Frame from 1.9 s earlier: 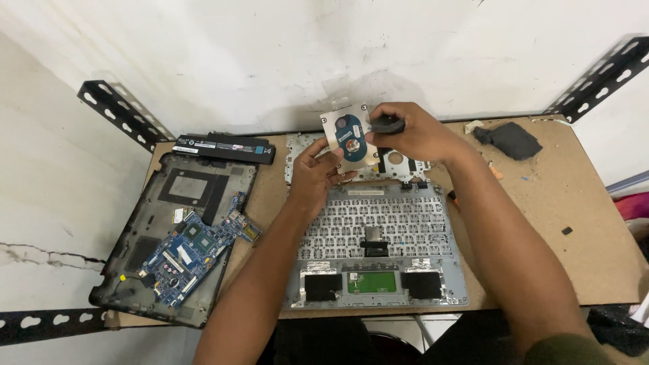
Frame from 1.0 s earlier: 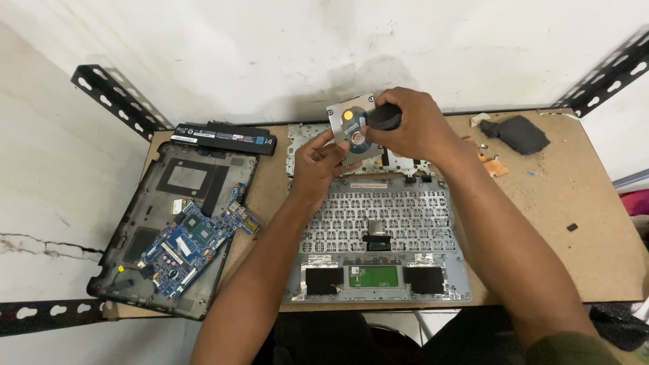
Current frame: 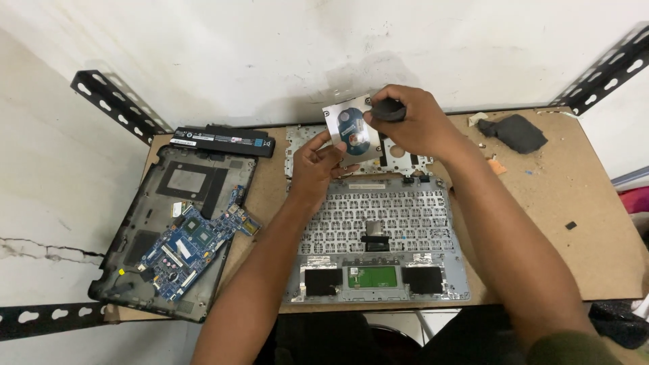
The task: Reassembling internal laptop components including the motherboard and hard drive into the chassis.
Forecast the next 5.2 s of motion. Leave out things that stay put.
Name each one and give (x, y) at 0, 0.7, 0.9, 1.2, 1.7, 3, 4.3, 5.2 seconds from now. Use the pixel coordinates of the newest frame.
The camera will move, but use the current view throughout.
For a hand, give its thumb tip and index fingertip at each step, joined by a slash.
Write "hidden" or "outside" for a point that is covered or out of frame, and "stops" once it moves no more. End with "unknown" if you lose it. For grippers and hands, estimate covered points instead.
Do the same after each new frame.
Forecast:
2.5-inch hard drive: (352, 131) (356, 133) (356, 134) (356, 136) (356, 138) (345, 135) (340, 140) (338, 140)
dark gray rectangular wiping cloth: (388, 111) (390, 111) (390, 111) (392, 111) (391, 115) (379, 140) (373, 147) (384, 133)
left hand: (344, 144)/(342, 128) (345, 146)/(345, 129) (347, 146)/(346, 129) (345, 146)/(346, 130) (343, 143)/(345, 128) (357, 159)/(343, 129) (339, 152)/(358, 145) (310, 132)/(357, 147)
right hand: (368, 128)/(367, 117) (369, 123)/(375, 118) (371, 125)/(373, 119) (370, 129)/(372, 120) (371, 132)/(372, 128) (357, 145)/(360, 134) (372, 166)/(351, 143) (376, 143)/(360, 107)

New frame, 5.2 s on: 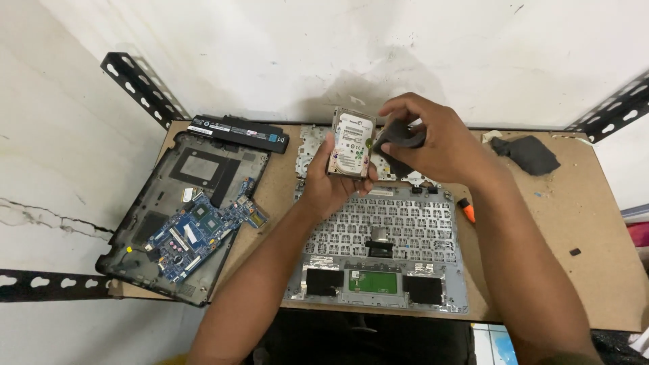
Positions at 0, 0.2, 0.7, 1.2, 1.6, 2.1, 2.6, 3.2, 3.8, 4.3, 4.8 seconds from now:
2.5-inch hard drive: (352, 144) (355, 145) (357, 148) (368, 156) (377, 165) (407, 158) (515, 165) (566, 223) (569, 228) stops
dark gray rectangular wiping cloth: (399, 142) (402, 142) (415, 139) (436, 175) (425, 196) (454, 201) (542, 198) (599, 254) (613, 247) (513, 207) (552, 230)
left hand: (326, 134)/(370, 153) (328, 133)/(374, 149) (356, 148)/(377, 146) (369, 155)/(377, 160) (373, 159)/(378, 176) (369, 157)/(369, 179) (355, 176)/(369, 163) (367, 176)/(377, 180) (325, 179)/(333, 183) (309, 206)/(316, 200) (302, 208)/(314, 212)
right hand: (390, 151)/(378, 114) (389, 151)/(376, 118) (410, 137)/(393, 127) (417, 167)/(408, 172) (392, 168)/(391, 182) (421, 155)/(421, 165) (535, 154)/(534, 166) (590, 212)/(583, 223) (615, 193)/(613, 197) (479, 184)/(492, 176) (498, 208)/(500, 192)

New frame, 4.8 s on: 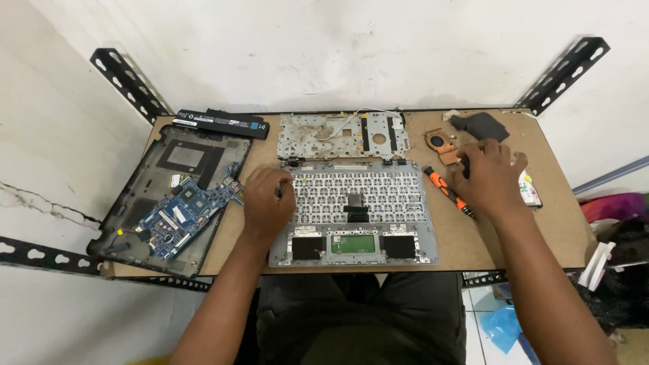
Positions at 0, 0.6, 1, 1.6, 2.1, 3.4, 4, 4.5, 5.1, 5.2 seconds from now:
dark gray rectangular wiping cloth: (490, 154) (530, 162) (488, 162) stops
orange and black screwdriver: (447, 191) (447, 191) (440, 183) (437, 130) (438, 130) (431, 140) (432, 130) (460, 135) (445, 140) (444, 135)
blue laptop motherboard: (185, 211) (185, 211) (185, 211) (185, 211) (185, 211) (206, 197) (191, 205) (263, 142) (340, 127) (338, 126)
left hand: (284, 180)/(295, 182) (283, 182)/(292, 181) (283, 183)/(291, 181) (284, 182)/(293, 183) (284, 185)/(293, 185) (224, 195)/(208, 169) (210, 224)/(179, 182) (279, 173)/(244, 121) (351, 149)/(325, 111) (349, 148)/(324, 111)
right hand: (458, 171)/(460, 158) (488, 182)/(465, 169) (436, 196)/(440, 174) (450, 143)/(439, 123) (420, 138)/(439, 131) (418, 146)/(432, 135) (419, 131)/(429, 122) (438, 123)/(435, 110) (419, 135)/(420, 124) (425, 133)/(419, 125)

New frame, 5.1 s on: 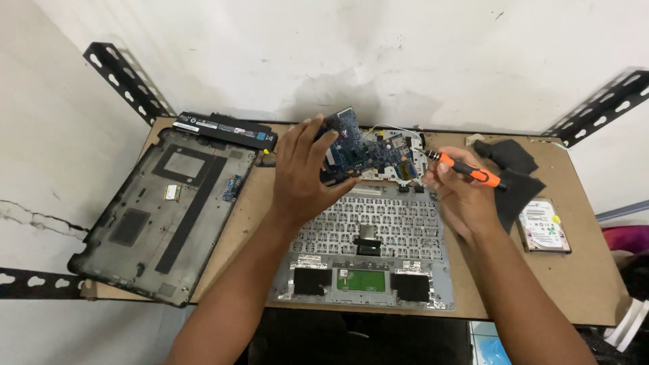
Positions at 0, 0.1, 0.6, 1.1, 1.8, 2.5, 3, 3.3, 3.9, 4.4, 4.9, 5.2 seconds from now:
orange and black screwdriver: (467, 169) (466, 165) (464, 161) (461, 164) (461, 165) (465, 163) (466, 162) (467, 161) (459, 171) (456, 180) (465, 181) (343, 290)
blue laptop motherboard: (352, 150) (349, 149) (339, 149) (344, 150) (346, 151) (345, 151) (352, 156) (356, 157) (356, 167) (354, 166) (317, 153) (309, 155)
left hand: (362, 177)/(337, 134) (360, 175)/(335, 134) (358, 174)/(333, 136) (356, 174)/(334, 139) (355, 177)/(336, 142) (355, 176)/(335, 142) (361, 183)/(343, 144) (362, 186)/(345, 144) (361, 177)/(339, 131) (345, 169)/(343, 133) (323, 161)/(322, 120) (321, 164)/(323, 120)
right hand: (439, 164)/(441, 151) (447, 163)/(439, 152) (444, 161)/(433, 156) (435, 164)/(430, 158) (431, 164)/(426, 158) (441, 159)/(432, 156) (449, 159)/(434, 156) (454, 158)/(436, 156) (448, 173)/(428, 171) (434, 182)/(419, 173) (440, 177)/(429, 179) (342, 279)/(335, 266)

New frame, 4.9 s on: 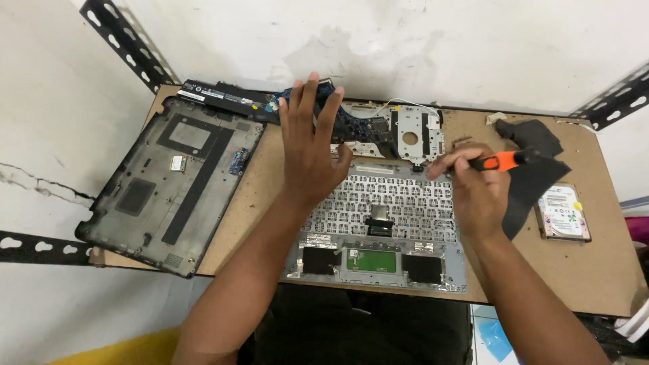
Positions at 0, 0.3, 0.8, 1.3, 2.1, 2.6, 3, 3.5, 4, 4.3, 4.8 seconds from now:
orange and black screwdriver: (490, 162) (354, 269) (342, 267) (425, 182) (459, 136) (450, 144) (452, 148) (456, 140) (453, 121) (444, 132) (448, 135)
blue laptop motherboard: (341, 120) (329, 122) (314, 124) (241, 93) (247, 149) (234, 170) stops
thin white wire: (392, 99) (392, 99) (392, 99) (392, 99) (392, 99) (392, 99) (392, 99) (400, 89) (401, 91) (403, 89) (400, 100)
left hand: (338, 137)/(341, 90) (335, 140)/(342, 90) (347, 138)/(342, 91) (301, 114)/(274, 65) (270, 167)/(233, 129) (298, 146)/(273, 113) (345, 130)/(322, 127) (353, 125)/(354, 121) (369, 118)/(370, 108) (378, 136)/(386, 125) (388, 144)/(390, 136)
right hand: (463, 157)/(450, 159) (352, 258)/(345, 245) (354, 256)/(346, 255) (392, 183)/(385, 183) (425, 141)/(425, 128) (420, 140)/(424, 133) (424, 140)/(427, 134) (421, 138)/(428, 135) (397, 122)/(404, 115) (395, 129)/(405, 123) (393, 131)/(401, 127)

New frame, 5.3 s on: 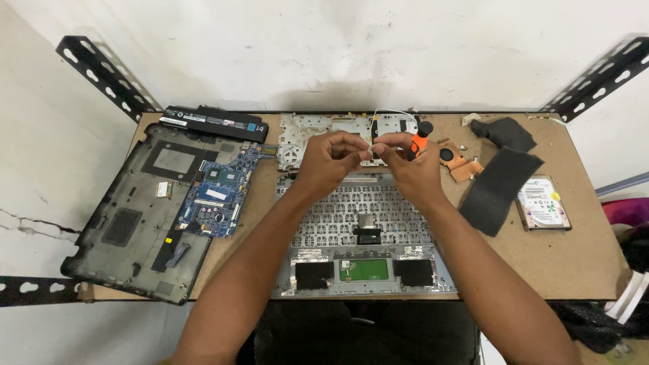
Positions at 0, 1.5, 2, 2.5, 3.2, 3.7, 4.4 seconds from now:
orange and black screwdriver: (420, 140) (414, 141) (416, 142) (415, 145) (406, 148) (403, 151) (409, 152)

